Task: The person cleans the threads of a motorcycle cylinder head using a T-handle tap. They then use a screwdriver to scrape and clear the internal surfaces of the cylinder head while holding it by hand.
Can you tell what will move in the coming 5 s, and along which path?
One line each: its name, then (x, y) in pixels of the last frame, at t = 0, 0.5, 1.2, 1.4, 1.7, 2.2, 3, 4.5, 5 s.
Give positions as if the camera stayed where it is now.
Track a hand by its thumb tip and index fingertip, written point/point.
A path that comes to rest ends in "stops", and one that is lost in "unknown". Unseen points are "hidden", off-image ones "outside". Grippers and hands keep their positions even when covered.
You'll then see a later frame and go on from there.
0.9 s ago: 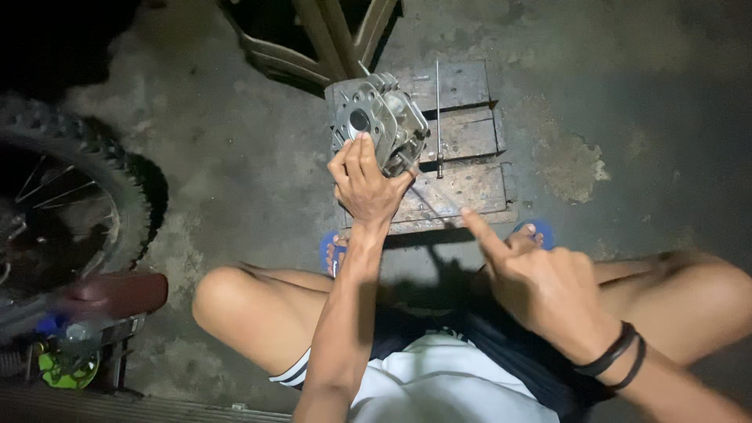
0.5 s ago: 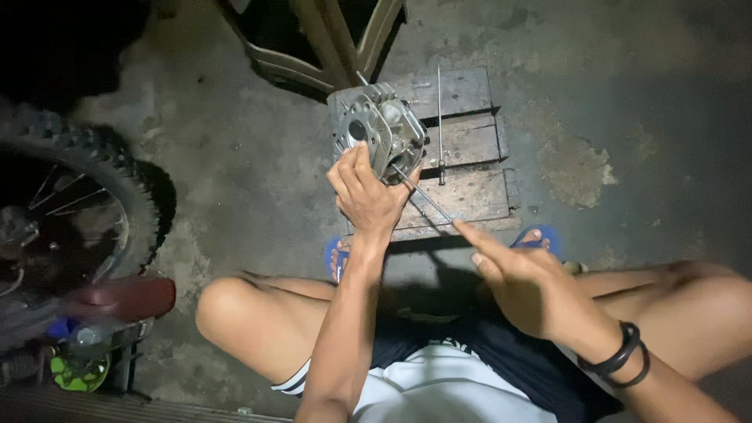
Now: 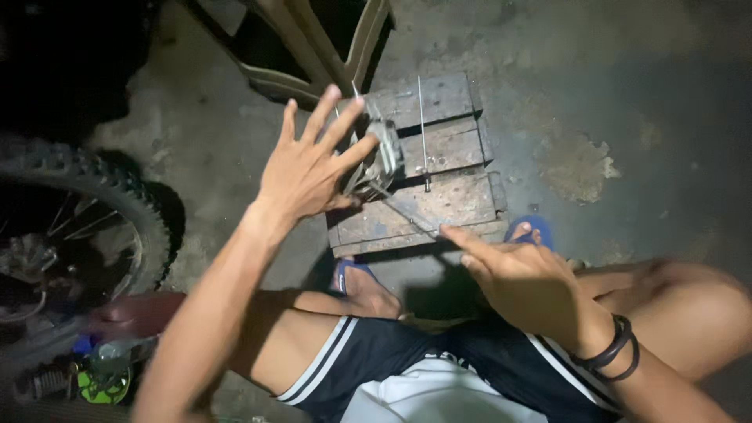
metal cylinder head: (370, 153) (366, 158) (318, 134) (317, 129) (317, 124) (327, 127) stops
yellow-handled screwdriver: (428, 229) (437, 215) (438, 172) (456, 167) (454, 141) (425, 137) (404, 131) (409, 142) (391, 129)
left hand: (357, 206)/(380, 132) (347, 165)/(397, 154) (327, 172)/(291, 116) (324, 166)/(290, 109) (323, 162)/(296, 98) (333, 165)/(313, 103) (325, 164)/(316, 100) (336, 167)/(317, 100) (338, 167)/(320, 101)
right hand: (473, 259)/(450, 223) (485, 231)/(457, 208) (468, 238)/(454, 159) (508, 207)/(470, 158) (502, 158)/(474, 129) (468, 201)/(436, 127) (459, 176)/(424, 144) (420, 169)/(426, 168) (422, 140)/(434, 152)

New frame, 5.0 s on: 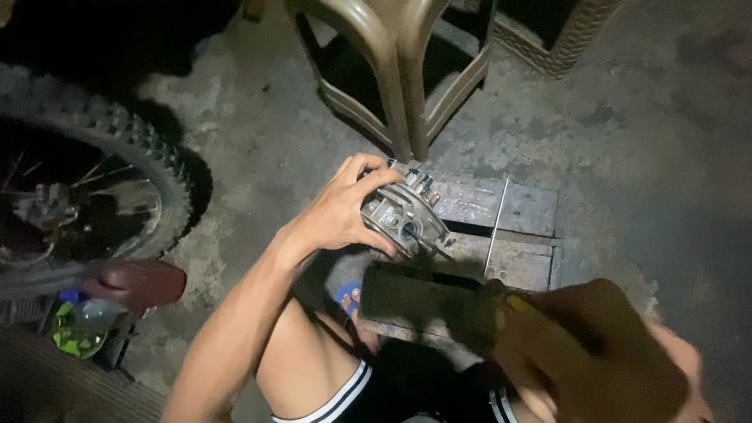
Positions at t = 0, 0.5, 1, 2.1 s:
yellow-handled screwdriver: (489, 286) (471, 273) (480, 303) (456, 321)
right hand: (524, 321)/(531, 335) (476, 315)/(497, 276) (506, 343)/(519, 324) (451, 358)/(453, 347)

